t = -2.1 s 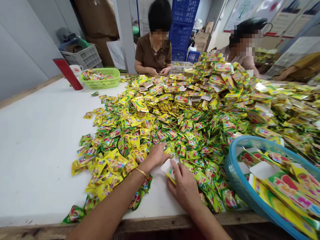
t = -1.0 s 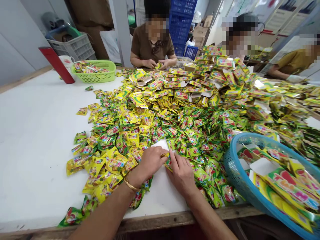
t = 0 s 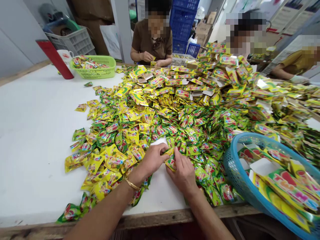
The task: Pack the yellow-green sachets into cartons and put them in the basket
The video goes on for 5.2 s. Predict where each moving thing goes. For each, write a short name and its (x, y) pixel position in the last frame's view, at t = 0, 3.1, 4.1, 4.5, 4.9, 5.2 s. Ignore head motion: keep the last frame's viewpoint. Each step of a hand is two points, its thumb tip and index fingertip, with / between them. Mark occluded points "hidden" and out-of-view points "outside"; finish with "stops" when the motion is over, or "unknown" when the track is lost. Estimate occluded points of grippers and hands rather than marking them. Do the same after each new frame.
yellow-green fruit-print carton: hidden (175, 176) (167, 158) (167, 161) (163, 163) (166, 160)
bunch of yellow-green sachets: hidden hidden (162, 145) (160, 152) (158, 155) (160, 151)
left hand: (169, 155)/(170, 155) (163, 130)/(162, 130) (165, 146)/(168, 139) (163, 152)/(167, 149) (161, 153)/(163, 158) (161, 152)/(162, 145)
right hand: (168, 163)/(176, 147) (175, 176)/(178, 163) (164, 159)/(168, 143) (167, 162)/(166, 146) (163, 164)/(162, 149) (164, 163)/(167, 146)

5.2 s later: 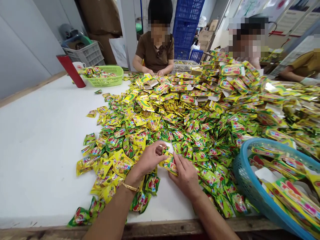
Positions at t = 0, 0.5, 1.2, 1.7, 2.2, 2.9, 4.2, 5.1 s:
yellow-green fruit-print carton: (172, 165) (174, 164) (175, 167) (180, 165) hidden hidden hidden hidden
yellow-green fruit-print carton: hidden hidden hidden hidden hidden hidden (189, 109) (171, 158)
left hand: (167, 157)/(168, 150) (170, 156)/(170, 152) (176, 159)/(176, 163) (183, 162)/(181, 162) (165, 149)/(166, 144) (155, 137)/(158, 132) (153, 135)/(152, 133) (168, 146)/(168, 142)
right hand: (170, 168)/(173, 151) (171, 166)/(175, 150) (169, 168)/(174, 151) (172, 164)/(178, 147) unknown

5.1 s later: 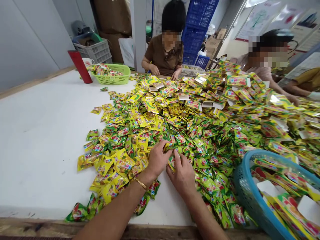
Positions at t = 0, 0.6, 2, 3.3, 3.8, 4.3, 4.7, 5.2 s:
yellow-green fruit-print carton: (150, 106) (150, 106) (150, 106) (150, 106) (159, 106) (171, 147) (184, 191) (183, 194)
left hand: (170, 149)/(171, 145) (172, 153)/(173, 150) (170, 160)/(171, 166) (147, 121)/(147, 115) (162, 119)/(164, 110) (169, 164)/(180, 158) (149, 155)/(150, 154) (182, 153)/(183, 150)

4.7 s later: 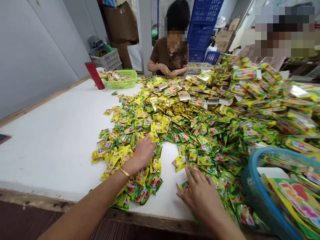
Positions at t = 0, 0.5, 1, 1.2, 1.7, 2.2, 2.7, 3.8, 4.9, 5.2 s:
yellow-green fruit-print carton: (187, 187) (185, 190) (181, 178) (178, 177) (181, 175) (182, 175) (179, 174) (180, 180) hidden hidden
bunch of yellow-green sachets: hidden (185, 139) (166, 154) (171, 157) (176, 160) (178, 160) (178, 162) hidden hidden hidden
bunch of yellow-green sachets: hidden hidden hidden hidden hidden hidden hidden hidden (177, 179) (192, 153)
left hand: (153, 151)/(153, 151) (186, 150)/(186, 147) (167, 152)/(166, 146) (173, 157)/(171, 152) (179, 164)/(177, 153) (180, 163)/(180, 164) (179, 161)/(175, 167) (184, 166)/(182, 162) (175, 183)/(176, 172) (193, 161)/(193, 155)
right hand: (180, 188)/(183, 169) (183, 192)/(184, 176) (178, 178)/(182, 163) (176, 179)/(180, 163) (178, 178)/(185, 162) (179, 178)/(186, 162) (175, 179)/(185, 162) (177, 181)/(184, 164) unknown

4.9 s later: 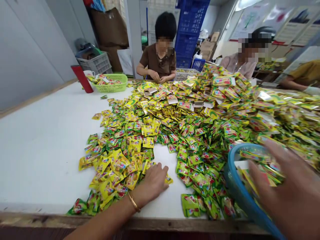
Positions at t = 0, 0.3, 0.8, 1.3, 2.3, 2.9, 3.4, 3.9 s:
yellow-green fruit-print carton: (172, 99) (172, 99) (172, 99) (170, 116) (167, 161) (167, 165) stops
bunch of yellow-green sachets: (167, 179) (181, 153) (178, 156) (160, 146) (152, 138) (165, 148) (163, 152) hidden
left hand: (166, 183)/(167, 173) (182, 161)/(182, 155) (178, 163)/(177, 151) (163, 141)/(160, 143) (154, 133)/(154, 137) (166, 145)/(166, 145) (164, 153)/(168, 153) (165, 153)/(167, 150)

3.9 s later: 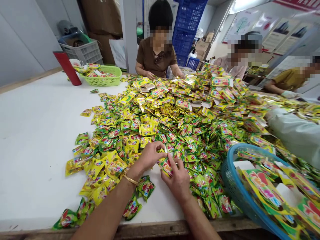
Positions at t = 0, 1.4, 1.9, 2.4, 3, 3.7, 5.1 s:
yellow-green fruit-print carton: (167, 167) (171, 164) (196, 163) hidden hidden hidden hidden
yellow-green fruit-print carton: hidden hidden hidden hidden (173, 100) (179, 161) (167, 161)
bunch of yellow-green sachets: hidden hidden hidden hidden hidden (163, 130) (161, 154)
left hand: (166, 154)/(167, 151) (168, 158)/(165, 167) (169, 152)/(173, 151) (150, 119)/(153, 116) (175, 111)/(170, 98) (164, 131)/(161, 134) (158, 151)/(165, 150)
right hand: (164, 169)/(168, 153) (169, 168)/(171, 152) (194, 165)/(202, 148) unknown

